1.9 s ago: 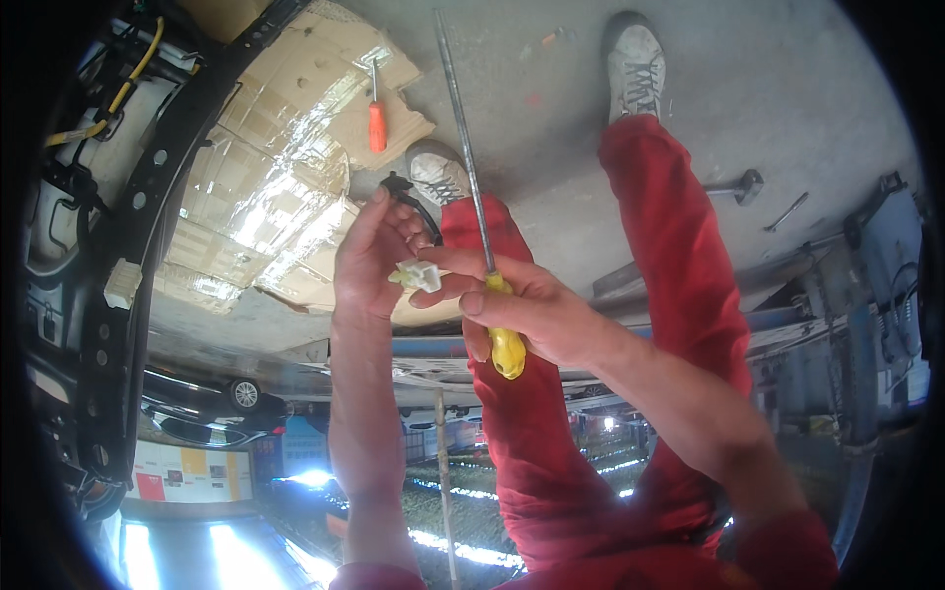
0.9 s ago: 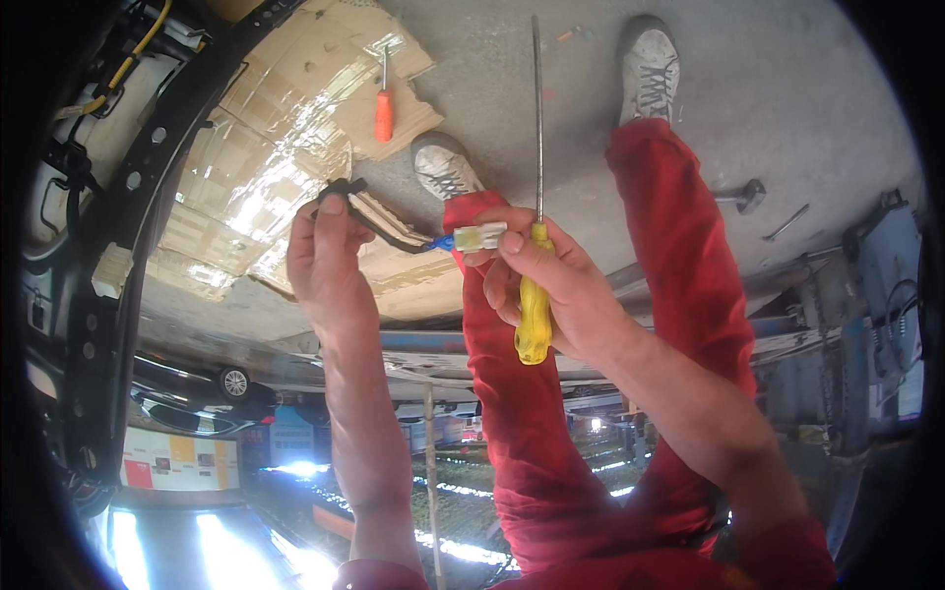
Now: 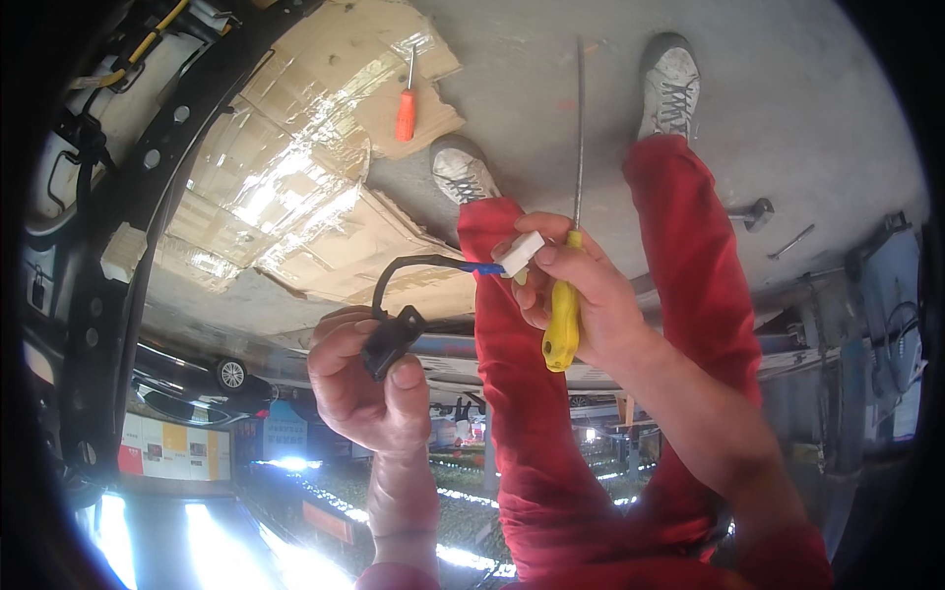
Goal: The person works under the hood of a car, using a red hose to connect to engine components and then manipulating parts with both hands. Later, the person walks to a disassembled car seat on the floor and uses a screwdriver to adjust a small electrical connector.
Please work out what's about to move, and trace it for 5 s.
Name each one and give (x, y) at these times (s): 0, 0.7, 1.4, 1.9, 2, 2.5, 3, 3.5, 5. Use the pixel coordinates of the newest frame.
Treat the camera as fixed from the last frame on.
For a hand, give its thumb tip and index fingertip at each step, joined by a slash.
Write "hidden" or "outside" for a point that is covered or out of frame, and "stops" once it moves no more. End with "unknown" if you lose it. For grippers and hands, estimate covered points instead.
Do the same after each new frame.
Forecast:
long yellow-handled screwdriver: (574, 236) (576, 236) (586, 231) (592, 225) (594, 222) (591, 235) (584, 252) (581, 253) (583, 241)
black switch with cable and white connector: (413, 261) (412, 240) (420, 238) (441, 241) (450, 247) (516, 393) (512, 417) (510, 420) (508, 402)
left hand: (414, 375)/(355, 321) (465, 352)/(408, 324) (458, 375)/(403, 332) (458, 361)/(403, 316) (457, 359)/(405, 313) (447, 356)/(404, 331) (447, 361)/(403, 337) (450, 356)/(403, 334) (441, 348)/(396, 322)
right hand: (544, 249)/(518, 223) (544, 249)/(522, 221) (553, 243)/(537, 208) (558, 237)/(538, 194) (561, 234)/(542, 189) (567, 273)/(550, 233) (557, 300)/(546, 270) (555, 300)/(542, 272) (557, 284)/(548, 247)

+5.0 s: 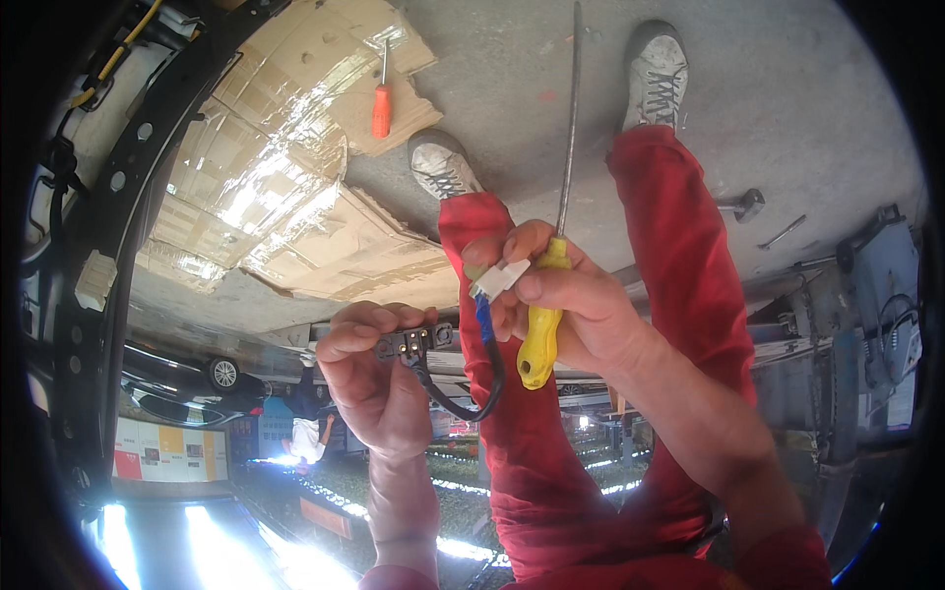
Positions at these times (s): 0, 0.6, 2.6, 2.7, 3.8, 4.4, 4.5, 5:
long yellow-handled screwdriver: (558, 243) (542, 235) (565, 225) (565, 224) (570, 202) (584, 204) (583, 204) (561, 228)
black switch with cable and white connector: (481, 413) (441, 290) (507, 250) (504, 247) (453, 157) (433, 159) (427, 161) (416, 213)
left hand: (414, 356)/(366, 332) (407, 357)/(339, 300) (466, 315)/(446, 280) (464, 313)/(437, 272) (420, 252)/(389, 216) (437, 254)/(384, 227) (431, 254)/(382, 230) (395, 265)/(374, 249)
right hand: (531, 290)/(521, 251) (509, 257)/(488, 236) (526, 242)/(513, 225) (527, 240)/(514, 223) (544, 209)/(519, 203) (567, 202)/(534, 207) (565, 202)/(534, 211) (540, 235)/(525, 239)

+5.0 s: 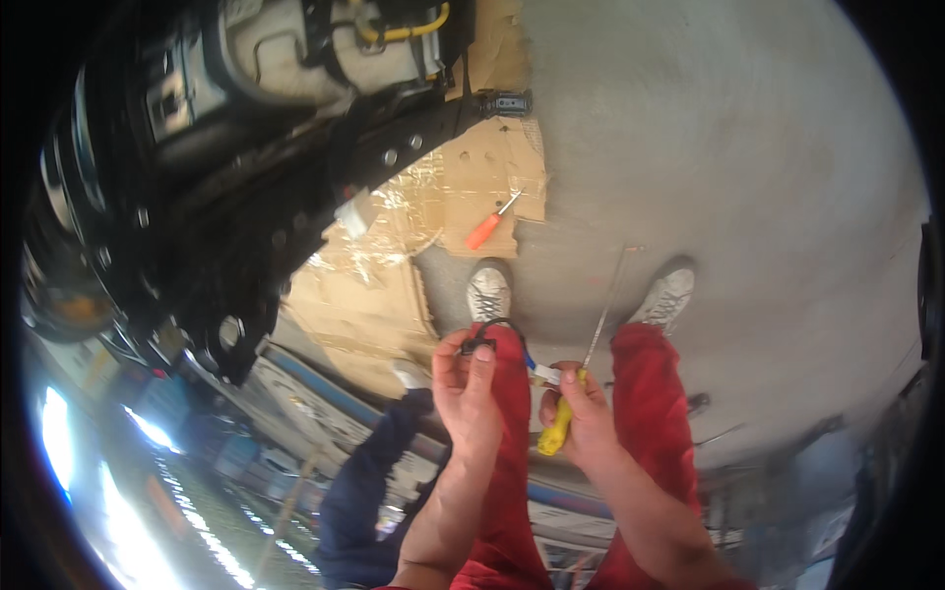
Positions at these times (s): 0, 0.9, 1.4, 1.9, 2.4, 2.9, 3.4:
long yellow-handled screwdriver: (583, 372) (561, 386) (586, 388) (585, 387) (584, 386) (587, 384) (582, 371)
black switch with cable and white connector: (505, 323) (541, 382) (570, 383) (569, 379) (568, 379) (569, 381) (561, 369)
left hand: (483, 349)/(466, 330) (524, 370)/(528, 364) (552, 376)/(559, 368) (552, 376)/(558, 368) (550, 375)/(555, 366) (553, 374)/(557, 366) (547, 366)/(548, 354)
right hand: (571, 371)/(557, 371) (548, 393)/(552, 392) (571, 396)/(576, 395) (568, 398)/(574, 396) (569, 396)/(574, 396) (575, 391)/(577, 389) (568, 380)/(572, 378)

